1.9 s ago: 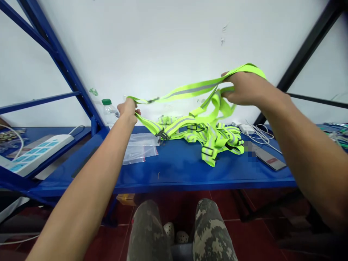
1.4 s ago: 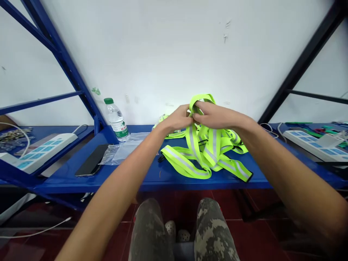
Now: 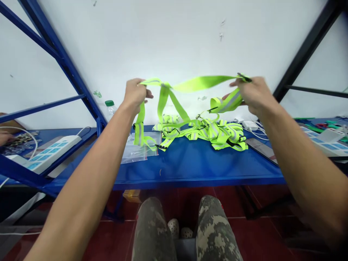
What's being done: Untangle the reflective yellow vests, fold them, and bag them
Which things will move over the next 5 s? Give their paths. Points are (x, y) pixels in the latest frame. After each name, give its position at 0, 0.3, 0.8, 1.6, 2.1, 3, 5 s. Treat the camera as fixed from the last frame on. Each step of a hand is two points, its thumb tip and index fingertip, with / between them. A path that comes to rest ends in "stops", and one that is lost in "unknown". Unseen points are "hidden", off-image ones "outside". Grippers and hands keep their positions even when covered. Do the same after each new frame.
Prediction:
neon yellow reflective strap vest: (182, 102) (181, 117) (175, 134) (180, 143) (195, 102) (193, 147) hidden
left hand: (154, 83)/(151, 84) (174, 105)/(173, 97) (174, 111)/(165, 106) (168, 163)/(174, 153) unknown
right hand: (229, 81)/(227, 86) (205, 88)/(201, 98) (179, 114)/(185, 107) (209, 154)/(198, 148) (250, 78)/(255, 80) (214, 103)/(215, 106) (202, 100)/(203, 97)

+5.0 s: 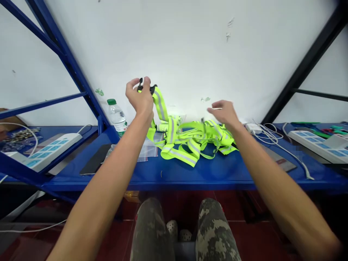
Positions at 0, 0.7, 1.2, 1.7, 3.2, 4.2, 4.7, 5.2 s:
neon yellow reflective strap vest: hidden (175, 143) (193, 142) (191, 141) (187, 144) (187, 146) (191, 110) (186, 133)
right hand: (208, 101)/(208, 98) (175, 131)/(173, 123) (193, 121)/(195, 123) (193, 121)/(199, 122) (194, 110)/(187, 116) (199, 134)/(202, 130) (233, 103)/(238, 103) (196, 137)/(198, 134)

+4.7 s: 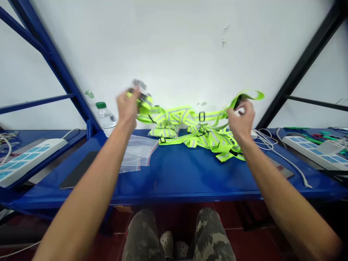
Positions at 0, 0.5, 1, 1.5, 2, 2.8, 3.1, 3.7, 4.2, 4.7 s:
neon yellow reflective strap vest: (188, 116) (182, 140) (189, 126) (186, 148) (169, 143) (173, 142) (175, 141) (180, 137) (186, 122) (191, 128)
left hand: (152, 93)/(154, 102) (180, 142)/(179, 143) (113, 97)/(116, 97) (133, 93)/(134, 91) (126, 105)/(129, 102) (182, 108)/(181, 107) (174, 105)/(170, 105) (187, 102)/(182, 99) (169, 84)/(174, 69) (180, 83)/(175, 87)
right hand: (230, 110)/(236, 110) (193, 144)/(195, 141) (269, 113)/(277, 108) (213, 123)/(217, 119) (187, 139)/(185, 139) (188, 136)/(185, 125) (196, 147)/(193, 147) (198, 159)/(185, 146) (195, 133)/(187, 119) (195, 112)/(193, 107)

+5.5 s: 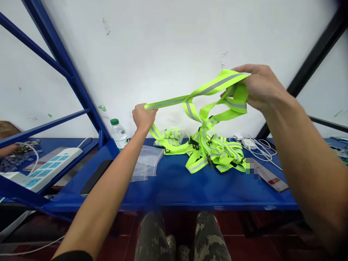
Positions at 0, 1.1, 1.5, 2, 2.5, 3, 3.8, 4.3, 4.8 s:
neon yellow reflective strap vest: (201, 116) (191, 148) (187, 142) (191, 139) (182, 136) (184, 163) (193, 144) (193, 144) (182, 152)
left hand: (159, 107)/(155, 113) (178, 102)/(182, 90) (171, 96)/(173, 88) (165, 94)/(166, 87) (157, 92)/(160, 94) (175, 97)/(175, 105) (173, 111)/(174, 115) (173, 100)/(174, 109) (173, 101)/(172, 113)
right hand: (231, 84)/(227, 75) (204, 134)/(194, 120) (203, 122)/(206, 120) (209, 122)/(215, 125) (207, 135)/(213, 134) (181, 151)/(167, 141) (220, 99)/(223, 115) (224, 120)/(202, 135) (176, 189)/(177, 168)

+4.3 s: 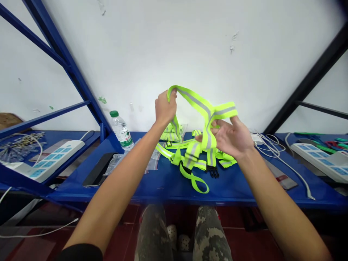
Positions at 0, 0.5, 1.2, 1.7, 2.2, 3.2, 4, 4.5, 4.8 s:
neon yellow reflective strap vest: (196, 138) (184, 146) (182, 150) (204, 139) (194, 141) (193, 144) (192, 142) (191, 152) (187, 147)
left hand: (175, 89)/(176, 99) (174, 90)/(173, 104) (166, 93)/(166, 105) (149, 100)/(154, 108) (169, 103)/(168, 108) (201, 132)/(201, 128) (199, 113)/(191, 85) (203, 140)/(200, 129) (181, 117)/(171, 120)
right hand: (231, 111)/(206, 128) (177, 184)/(178, 162) (184, 171)/(180, 169) unknown

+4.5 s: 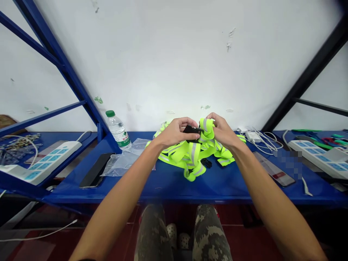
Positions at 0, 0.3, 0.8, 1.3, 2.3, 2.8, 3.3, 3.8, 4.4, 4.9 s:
neon yellow reflective strap vest: (188, 151) (184, 146) (178, 148) (182, 149) (188, 151) (186, 155) (185, 159) (190, 152) (192, 151) (193, 154)
left hand: (200, 138)/(197, 127) (178, 116)/(168, 119) (165, 119)/(159, 119) (190, 156)/(189, 145) (188, 129)/(189, 135) (186, 130)/(188, 132) (190, 125)/(188, 133) (196, 116)/(192, 117) (171, 110)/(178, 123) (192, 124)/(195, 132)
right hand: (200, 127)/(207, 123) (209, 141)/(208, 131) (219, 137)/(215, 130) (195, 124)/(187, 120) (203, 127)/(200, 124) (204, 128)/(201, 120) (190, 139)/(188, 139) (187, 132)/(198, 105) (199, 142)/(196, 142) (197, 123)/(197, 114)

